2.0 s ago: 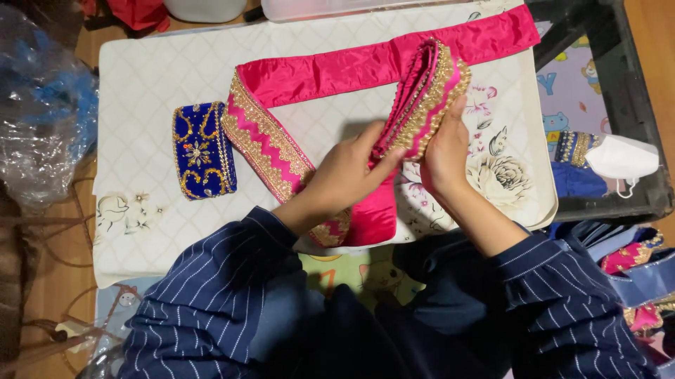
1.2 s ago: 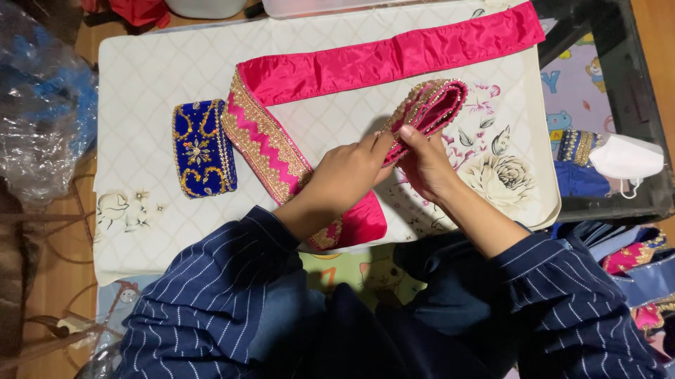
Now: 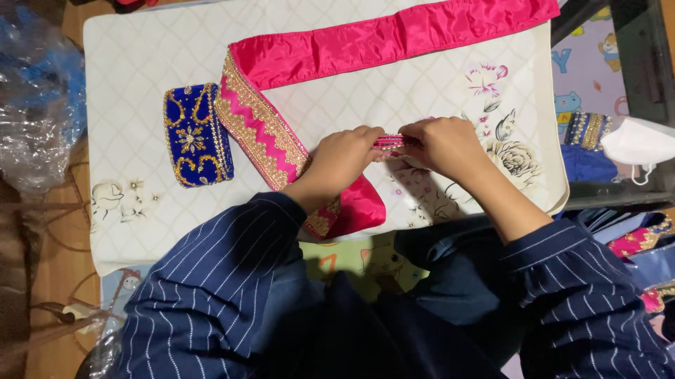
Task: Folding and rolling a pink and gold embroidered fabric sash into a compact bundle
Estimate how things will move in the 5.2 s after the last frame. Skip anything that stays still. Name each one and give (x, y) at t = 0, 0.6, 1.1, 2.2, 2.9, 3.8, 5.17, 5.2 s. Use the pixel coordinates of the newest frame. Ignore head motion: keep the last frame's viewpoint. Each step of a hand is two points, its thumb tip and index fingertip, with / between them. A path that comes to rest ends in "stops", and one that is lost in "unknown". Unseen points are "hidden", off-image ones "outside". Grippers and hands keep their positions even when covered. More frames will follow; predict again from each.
pink and gold embroidered sash: (390, 144) (403, 143) (410, 143) (407, 143) (393, 143) stops
left hand: (378, 154)/(379, 130) (371, 146)/(375, 136) (369, 145)/(376, 134) (373, 147)/(373, 137) (375, 151)/(376, 134) (383, 154)/(380, 133) (373, 154)/(362, 136) (374, 153)/(361, 134)
right hand: (410, 150)/(407, 133) (419, 146)/(428, 122) (441, 153)/(437, 137) (438, 154)/(433, 132) (412, 156)/(413, 133) (404, 152)/(403, 136) (423, 141)/(427, 135) (424, 141)/(429, 134)

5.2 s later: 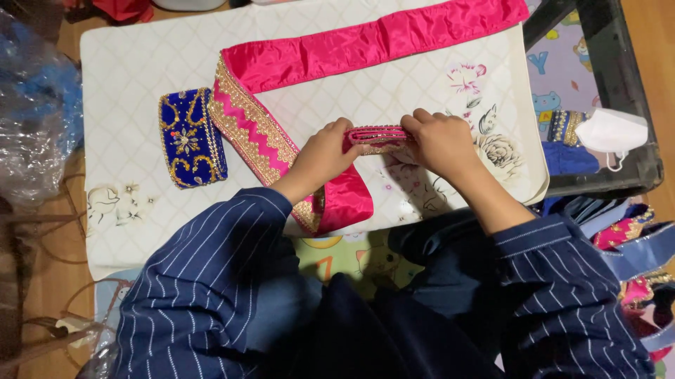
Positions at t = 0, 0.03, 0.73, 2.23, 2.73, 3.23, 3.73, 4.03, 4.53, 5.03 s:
pink and gold embroidered sash: (378, 138) (377, 137) (373, 110) (398, 104) (377, 145) (367, 148) (363, 156) (363, 152) (362, 147) (361, 145)
left hand: (361, 148)/(349, 132) (361, 147)/(349, 130) (361, 124)/(363, 115) (391, 148)/(368, 133) (344, 158)/(349, 140) (352, 161)/(348, 139) (356, 155)/(349, 139) (350, 160)/(348, 141) (347, 159)/(336, 141) (347, 158)/(338, 137)
right hand: (407, 136)/(411, 129) (409, 135)/(413, 128) (394, 140)/(407, 127) (423, 88)/(398, 98) (405, 159)/(380, 126) (391, 140)/(389, 130) (363, 167)/(365, 130) (364, 164)/(362, 132) (381, 143)/(372, 126) (381, 141)/(371, 128)

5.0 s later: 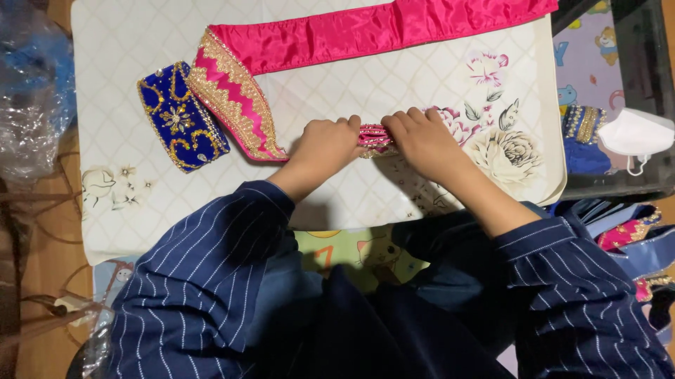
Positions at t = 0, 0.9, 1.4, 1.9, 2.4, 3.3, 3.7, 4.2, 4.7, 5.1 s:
pink and gold embroidered sash: (374, 138) (390, 138) (383, 137) (386, 138) (408, 119) (407, 103) (415, 86) (406, 104) (381, 145) (377, 147)
left hand: (358, 151)/(350, 128) (365, 126)/(365, 126) (365, 143)/(366, 118) (360, 132)/(364, 127) (378, 127)/(377, 120) (391, 120)/(378, 93) (398, 107)/(383, 92) (389, 122)/(363, 69) (372, 160)/(372, 138) (373, 164)/(371, 136)
right hand: (397, 135)/(386, 120) (410, 135)/(413, 124) (389, 143)/(394, 125) (402, 135)/(400, 127) (415, 132)/(412, 93) (403, 108)/(438, 65) (416, 103)/(406, 112) (419, 125)/(439, 102) (394, 139)/(396, 137) (392, 137)/(392, 135)

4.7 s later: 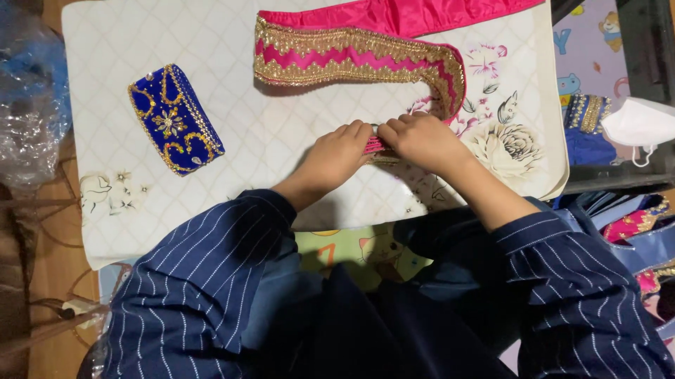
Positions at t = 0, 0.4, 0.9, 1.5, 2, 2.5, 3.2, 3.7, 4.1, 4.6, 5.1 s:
pink and gold embroidered sash: (376, 143) (371, 145) (388, 144) (384, 142) (379, 143) (383, 143) (382, 139) (372, 139) (361, 137) (378, 111) (382, 93)
left hand: (368, 158)/(367, 136) (368, 162)/(365, 134) (360, 159)/(360, 138) (353, 160)/(368, 133) (357, 150)/(362, 135) (355, 153)/(362, 133) (362, 156)/(361, 128) (357, 152)/(357, 130) (337, 147)/(342, 129) (368, 132)/(362, 96) (373, 117)/(352, 58)
right hand: (389, 137)/(390, 134) (386, 135)/(387, 132) (411, 159)/(412, 128) (416, 140)/(406, 129) (392, 136)/(391, 135) (391, 163)/(393, 133) (403, 147)/(403, 131) (385, 154)/(387, 130) (394, 137)/(387, 121) (418, 121)/(416, 94) (419, 118)/(418, 82)

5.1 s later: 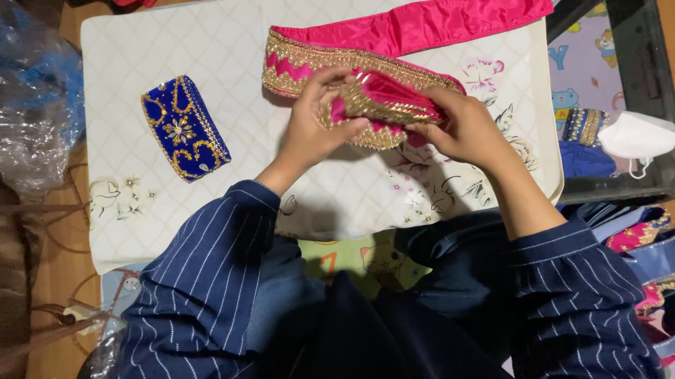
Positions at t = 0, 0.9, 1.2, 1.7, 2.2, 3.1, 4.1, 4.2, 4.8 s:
pink and gold embroidered sash: (380, 106) (421, 71) (416, 109) (393, 145) (400, 139) (384, 107) (380, 139) (379, 139) (367, 142)
left hand: (371, 130)/(352, 74) (379, 123)/(379, 119) (345, 101)/(378, 116) (370, 117)/(382, 125) (386, 124)/(385, 119) (398, 129)/(359, 96) (352, 152)/(369, 118) (354, 149)/(368, 118) (350, 145)/(357, 121)
right hand: (415, 130)/(415, 97) (397, 114)/(412, 90) (401, 128)/(415, 93) (394, 124)/(400, 108) (422, 133)/(411, 105) (419, 103)/(397, 117) (392, 156)/(391, 106) (392, 150)/(393, 106) (382, 145)/(370, 117)

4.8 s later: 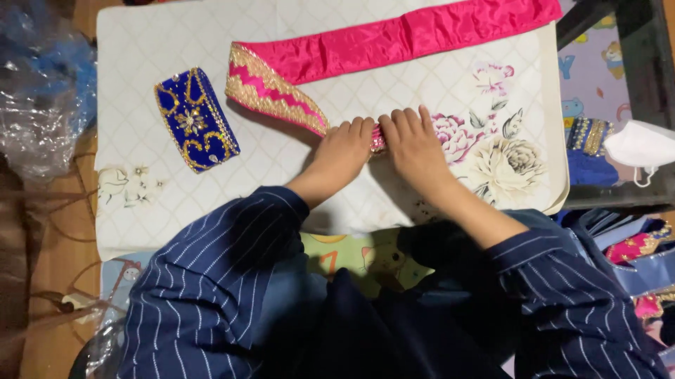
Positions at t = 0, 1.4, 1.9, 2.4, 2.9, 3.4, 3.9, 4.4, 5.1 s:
left hand: (360, 140)/(368, 117) (363, 149)/(368, 115) (373, 156)/(372, 112) (369, 147)/(375, 124) (369, 147)/(374, 124) (369, 148)/(373, 126) (377, 142)/(375, 115) (377, 138)/(375, 116) (358, 136)/(372, 122)
right hand: (393, 141)/(382, 113) (379, 151)/(382, 114) (403, 132)/(403, 113) (396, 140)/(402, 119) (378, 140)/(383, 122) (397, 140)/(396, 121) (396, 142)/(397, 117) (391, 150)/(399, 112) (402, 145)/(396, 120)

